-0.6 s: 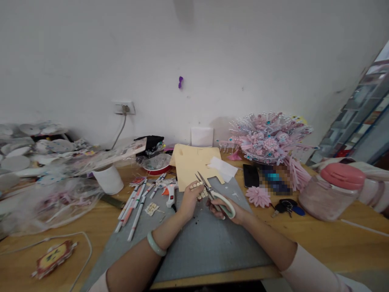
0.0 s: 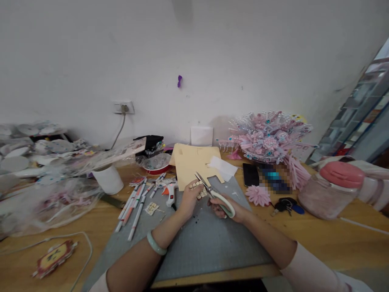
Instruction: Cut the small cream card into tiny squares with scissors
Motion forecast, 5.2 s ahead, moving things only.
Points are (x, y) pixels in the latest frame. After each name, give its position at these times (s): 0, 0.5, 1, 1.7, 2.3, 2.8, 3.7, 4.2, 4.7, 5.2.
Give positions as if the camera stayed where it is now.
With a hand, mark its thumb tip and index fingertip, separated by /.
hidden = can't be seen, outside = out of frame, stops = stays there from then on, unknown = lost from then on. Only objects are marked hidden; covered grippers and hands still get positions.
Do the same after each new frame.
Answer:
small cream card with grid pattern: (199, 189) (199, 189) (196, 187) (207, 205) (207, 205) (207, 205) (207, 205) (215, 196) (218, 188) (221, 181)
white-handled scissors: (213, 195) (213, 195) (215, 192) (236, 186) (236, 181) (239, 181) (243, 182) stops
large notched cream card sheet: (193, 172) (193, 172) (193, 172) (193, 172) (195, 169) (195, 158) (196, 159) (196, 160) (196, 160) (202, 170)
steel ruler: hidden hidden hidden (206, 184) (206, 184) (206, 184) (206, 184) (206, 184) (208, 187) (218, 184)
left hand: (205, 185)/(203, 187) (205, 184)/(202, 188) (205, 184)/(201, 188) (197, 183)/(196, 179) (189, 183)/(193, 180) (183, 173)/(184, 162) (185, 175)/(186, 164) (187, 176)/(187, 164) (187, 175)/(188, 164) (197, 188)/(204, 178)
right hand: (210, 201)/(212, 201) (209, 196)/(210, 203) (212, 190)/(209, 201) (236, 189)/(234, 191) (239, 187)/(241, 184) unknown

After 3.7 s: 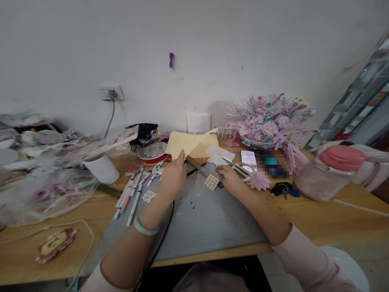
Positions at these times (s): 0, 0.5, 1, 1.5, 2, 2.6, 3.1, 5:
small cream card with grid pattern: (211, 182) (212, 183) (216, 175) (219, 169) (222, 162) stops
large notched cream card sheet: (192, 146) (192, 147) (192, 147) (199, 158) (207, 173) (210, 178) stops
steel ruler: (204, 172) (204, 172) (205, 174) (215, 171) (230, 147) (211, 199) (204, 199) (205, 205)
left hand: (181, 163)/(182, 151) (183, 164)/(183, 152) (183, 163)/(183, 151) (194, 176)/(201, 165) (209, 195)/(214, 187) (202, 220)/(205, 199) (203, 221)/(205, 203) (203, 221)/(204, 203)
right hand: (219, 176)/(212, 174) (209, 191)/(209, 182) (215, 178)/(215, 171) (220, 181)/(217, 179) (228, 160)/(229, 157) (225, 220)/(222, 212) unknown

